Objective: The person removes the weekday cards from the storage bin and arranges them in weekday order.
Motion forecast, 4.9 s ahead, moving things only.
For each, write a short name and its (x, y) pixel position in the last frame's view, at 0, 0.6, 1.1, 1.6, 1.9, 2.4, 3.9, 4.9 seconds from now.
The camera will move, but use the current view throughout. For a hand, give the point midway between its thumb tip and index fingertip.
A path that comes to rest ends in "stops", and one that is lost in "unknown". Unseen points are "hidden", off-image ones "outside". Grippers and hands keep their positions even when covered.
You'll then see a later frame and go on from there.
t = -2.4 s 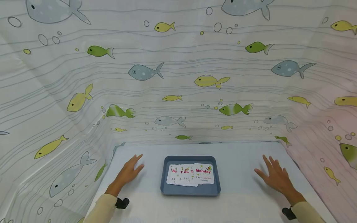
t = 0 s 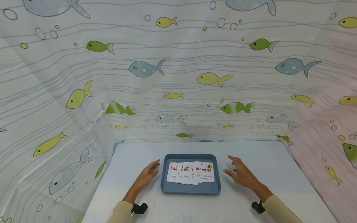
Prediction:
right hand: (223, 164) (215, 166) (210, 166) (205, 168) (201, 169) (198, 173) (199, 174) (198, 168)

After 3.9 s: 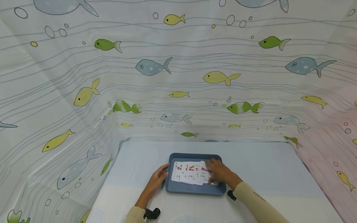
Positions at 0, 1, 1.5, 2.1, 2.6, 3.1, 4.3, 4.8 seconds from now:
white Monday card: (209, 173) (208, 173) (209, 170) (223, 165) (235, 163) (240, 160) (235, 161) (234, 160)
right hand: (204, 174) (203, 168) (208, 163) (224, 158) (236, 157) (240, 154) (234, 156) (232, 159)

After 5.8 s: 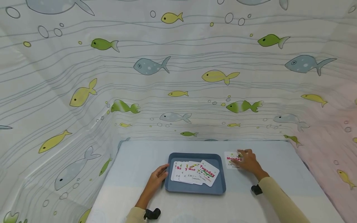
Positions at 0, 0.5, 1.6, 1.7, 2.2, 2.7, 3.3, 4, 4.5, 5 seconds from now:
right hand: (232, 157) (232, 154) (214, 156) (214, 157) (210, 159) (207, 165) (206, 172) (203, 176) stops

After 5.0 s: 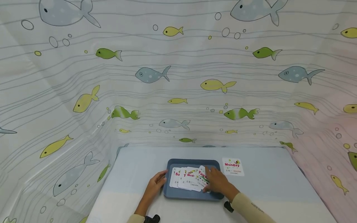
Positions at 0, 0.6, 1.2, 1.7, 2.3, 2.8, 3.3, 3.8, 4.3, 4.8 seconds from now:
white Tuesday card: (205, 178) (205, 178) (203, 178) (203, 177) (204, 174) (204, 172) (208, 171) (222, 168) (242, 165) (253, 166)
right hand: (201, 181) (201, 181) (199, 178) (200, 174) (204, 167) (206, 166) (210, 165) (225, 162) (246, 159) (257, 159)

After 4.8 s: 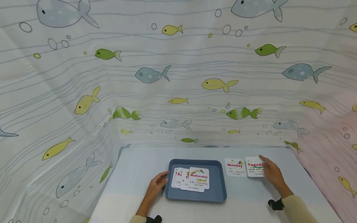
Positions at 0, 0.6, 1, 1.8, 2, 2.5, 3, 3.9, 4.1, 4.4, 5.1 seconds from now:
right hand: (260, 160) (258, 162) (257, 164) (254, 169) (254, 169) (254, 169) (256, 165) (240, 163) (236, 163) (230, 163) (218, 164)

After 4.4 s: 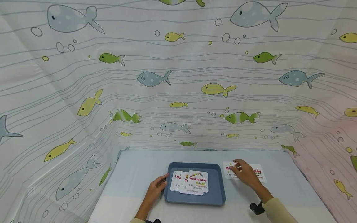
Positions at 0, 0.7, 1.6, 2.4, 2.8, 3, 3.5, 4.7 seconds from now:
right hand: (229, 165) (217, 166) (204, 172) (200, 177) (199, 179) (198, 180) (198, 181) (198, 178)

